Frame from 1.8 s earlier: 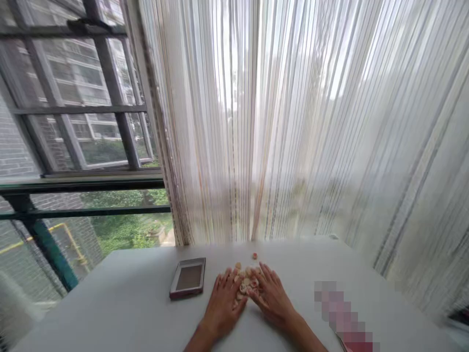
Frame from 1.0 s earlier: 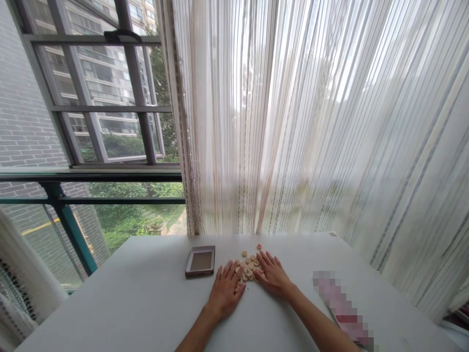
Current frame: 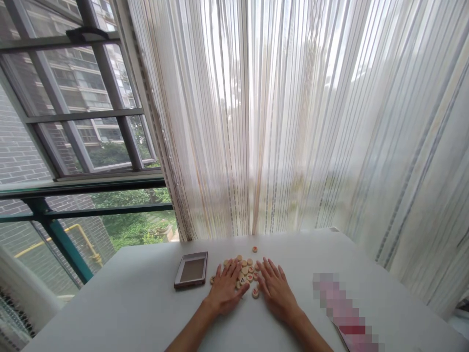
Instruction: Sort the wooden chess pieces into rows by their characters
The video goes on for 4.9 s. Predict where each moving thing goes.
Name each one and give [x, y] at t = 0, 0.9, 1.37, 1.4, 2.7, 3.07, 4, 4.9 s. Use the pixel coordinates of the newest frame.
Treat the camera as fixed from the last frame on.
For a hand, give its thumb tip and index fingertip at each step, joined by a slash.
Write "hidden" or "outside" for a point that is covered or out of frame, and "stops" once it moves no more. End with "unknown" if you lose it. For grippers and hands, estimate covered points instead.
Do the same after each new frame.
left hand: [246, 285]/[244, 262] [238, 300]/[241, 284] [238, 286]/[238, 265] [238, 284]/[238, 265] [240, 282]/[240, 263] [229, 284]/[231, 274] [228, 286]/[230, 277] [225, 294]/[227, 288]
right hand: [259, 277]/[257, 262] [258, 282]/[258, 264] [249, 291]/[246, 270] [248, 291]/[245, 270] [247, 286]/[244, 265] [248, 289]/[245, 266] [249, 287]/[245, 267] [255, 287]/[252, 289]

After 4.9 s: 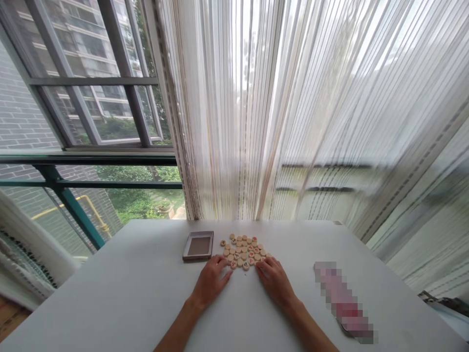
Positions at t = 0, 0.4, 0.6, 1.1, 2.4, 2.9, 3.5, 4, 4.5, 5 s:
left hand: [231, 270]/[233, 265] [233, 275]/[237, 271] [240, 288]/[243, 283] [240, 284]/[243, 273] [265, 267]/[263, 246] [265, 260]/[264, 244] [246, 289]/[251, 282] [243, 280]/[247, 279] [245, 283]/[247, 278] [245, 288]/[250, 281]
right hand: [259, 266]/[256, 268] [262, 271]/[257, 269] [258, 277]/[252, 274] [253, 279]/[249, 265] [276, 258]/[273, 253] [277, 259]/[273, 255] [263, 271]/[260, 271] [262, 270]/[260, 269] [256, 276]/[253, 279] [258, 284]/[252, 284]

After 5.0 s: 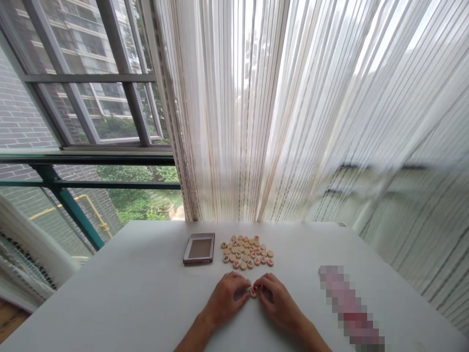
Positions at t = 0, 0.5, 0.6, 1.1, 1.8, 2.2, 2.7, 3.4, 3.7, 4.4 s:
round wooden chess piece with red character: [254, 291] [255, 283] [254, 284] [254, 284] [253, 284] [253, 281] [249, 279] [246, 272] stops
left hand: [247, 294]/[253, 287] [246, 293]/[251, 288] [245, 289]/[249, 284] [243, 284]/[245, 271] [253, 293]/[254, 272] [248, 284]/[250, 278] [249, 283]/[248, 277] [246, 275]/[246, 268] [246, 278]/[245, 271] [248, 280]/[248, 271]
right hand: [260, 289]/[254, 290] [266, 287]/[255, 279] [267, 283]/[257, 275] [271, 272]/[267, 261] [253, 291]/[255, 287] [257, 287]/[253, 275] [253, 287]/[249, 277] [248, 274]/[247, 270] stops

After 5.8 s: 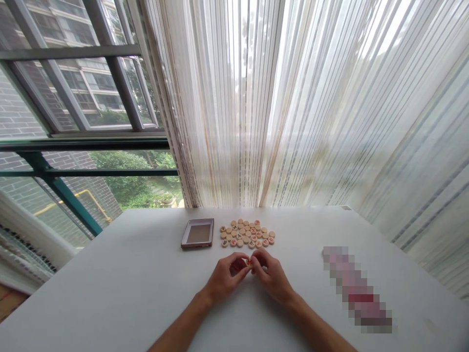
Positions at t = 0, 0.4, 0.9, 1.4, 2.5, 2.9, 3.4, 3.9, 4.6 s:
right hand: [252, 257]/[252, 263] [251, 265]/[249, 259] [248, 269]/[247, 263] [246, 271]/[245, 266] [250, 263]/[249, 259] [249, 265]/[250, 263] [251, 260]/[252, 264] [250, 264]/[251, 260] [248, 265]/[248, 261]

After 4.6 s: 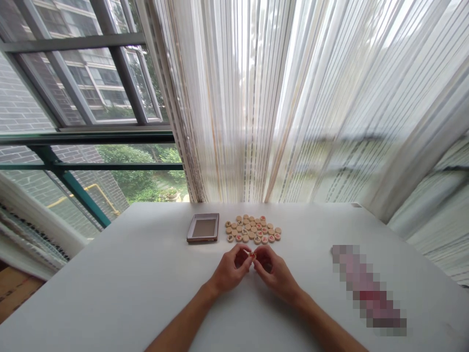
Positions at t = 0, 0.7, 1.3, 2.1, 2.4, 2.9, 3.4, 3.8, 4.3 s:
round wooden chess piece with red character: [252, 255] [251, 258] [253, 254] [252, 256] [252, 258] [253, 262] [230, 251] [226, 253] [226, 254]
left hand: [253, 258]/[252, 254] [252, 256]/[250, 257] [254, 260]/[252, 251] [255, 265]/[253, 256] [257, 266]/[254, 258] [256, 269]/[253, 259] [231, 256]/[230, 249] [226, 255]/[225, 250] [226, 257]/[226, 252]
right hand: [254, 260]/[255, 257] [253, 264]/[253, 260] [254, 260]/[255, 255] [254, 260]/[257, 258] [254, 259]/[257, 260] [258, 256]/[257, 261] [258, 255]/[256, 257] [262, 252]/[260, 253] [265, 251]/[262, 251]

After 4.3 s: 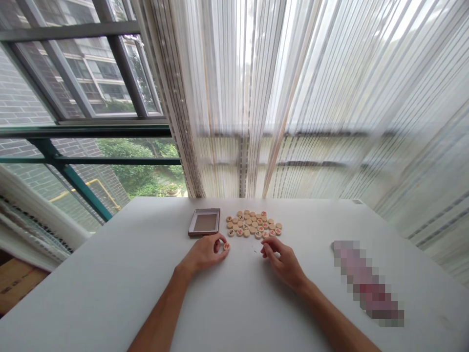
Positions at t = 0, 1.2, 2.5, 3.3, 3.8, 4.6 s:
round wooden chess piece with red character: [278, 232] [278, 232] [278, 240] [253, 254] stops
left hand: [227, 251]/[226, 246] [228, 251]/[228, 246] [250, 268]/[247, 267] [253, 254]/[251, 253] stops
right hand: [265, 245]/[263, 245] [285, 234]/[281, 228] [278, 240]/[277, 240] [257, 261]/[254, 256] stops

